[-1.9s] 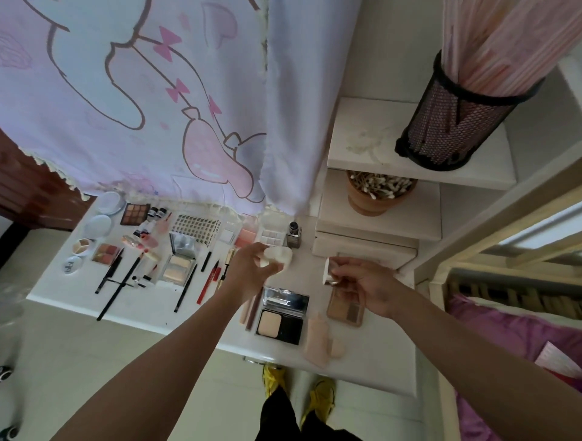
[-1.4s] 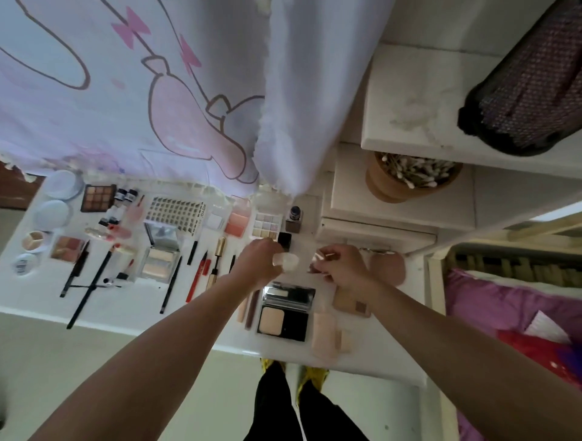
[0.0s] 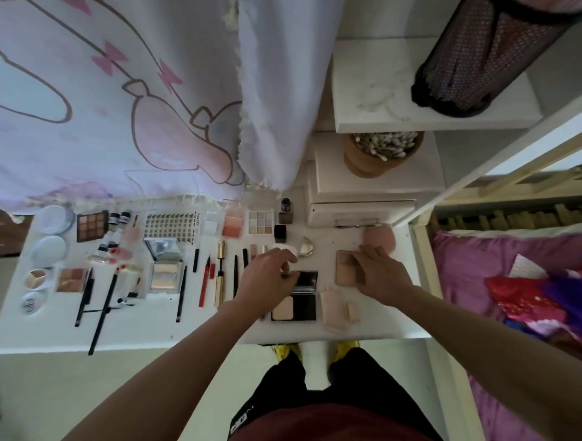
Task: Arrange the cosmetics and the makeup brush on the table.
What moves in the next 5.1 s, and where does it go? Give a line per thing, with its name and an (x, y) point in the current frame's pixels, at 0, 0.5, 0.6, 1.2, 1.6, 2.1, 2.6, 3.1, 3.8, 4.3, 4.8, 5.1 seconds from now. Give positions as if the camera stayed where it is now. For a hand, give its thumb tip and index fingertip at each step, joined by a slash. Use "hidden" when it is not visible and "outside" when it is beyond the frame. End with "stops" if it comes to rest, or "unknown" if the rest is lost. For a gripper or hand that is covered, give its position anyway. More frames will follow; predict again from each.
beige four-pan contour palette: (347, 268) (360, 263) (367, 256) (411, 236) (431, 245) (427, 246) (404, 233) (401, 235) (399, 238) (395, 257) (369, 265) (358, 263)
left hand: (297, 270)/(296, 259) (329, 268)/(324, 266) (340, 257)/(340, 259) (398, 235)/(385, 241) (414, 253)/(404, 225) (436, 274)/(409, 222) (399, 253)/(374, 212) (400, 257)/(371, 213) (393, 257)/(360, 215) (382, 288)/(370, 257) (362, 283)/(360, 276) (355, 277)/(350, 275)
right hand: (360, 282)/(355, 255) (365, 291)/(362, 247) (374, 286)/(368, 233) (424, 234)/(411, 214) (440, 240)/(407, 233) (428, 231)/(399, 236) (429, 252)/(404, 224) (434, 246)/(405, 239) (433, 216)/(424, 218) (420, 205)/(407, 209) (376, 231)/(367, 232) (362, 236)/(356, 236)

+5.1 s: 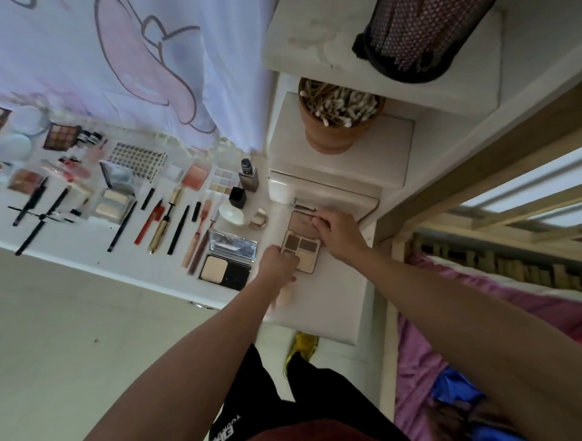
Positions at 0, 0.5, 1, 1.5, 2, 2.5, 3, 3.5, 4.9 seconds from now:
beige four-pan contour palette: (302, 246) (290, 241) (291, 240) (300, 249) stops
round pink powder compact: (338, 238) (338, 238) (338, 238) (331, 240) (340, 229) (329, 221) (340, 213) (321, 212) (323, 219)
left hand: (294, 260)/(292, 257) (287, 260)/(279, 253) (273, 250)/(272, 240) (275, 258)/(277, 252) (300, 227)/(302, 237) (313, 220)/(317, 222) (329, 223)/(320, 198) (308, 227)/(313, 197) (323, 240)/(317, 194)
right hand: (314, 220)/(310, 220) (306, 213)/(303, 218) (344, 235)/(341, 228) (326, 256)/(340, 228) (332, 260)/(336, 207) (321, 260)/(320, 187) (349, 204)/(343, 209) (349, 202)/(333, 200) (334, 240)/(326, 206)

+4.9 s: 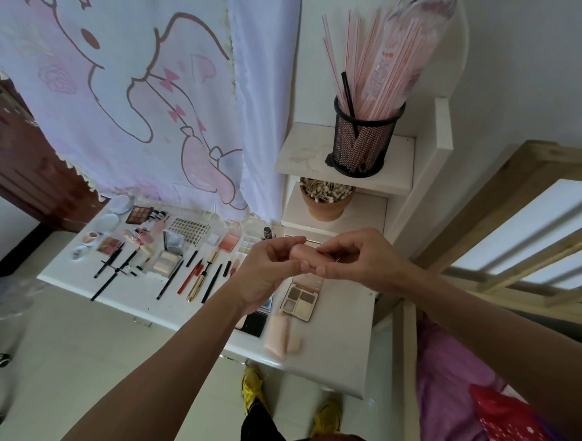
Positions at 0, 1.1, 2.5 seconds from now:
round pink powder compact: (310, 257) (338, 290) (336, 316)
left hand: (307, 267)/(308, 244) (324, 315)/(323, 294) (319, 329)/(312, 322)
right hand: (316, 270)/(313, 250) (360, 258)/(353, 267) (343, 285)/(345, 291)

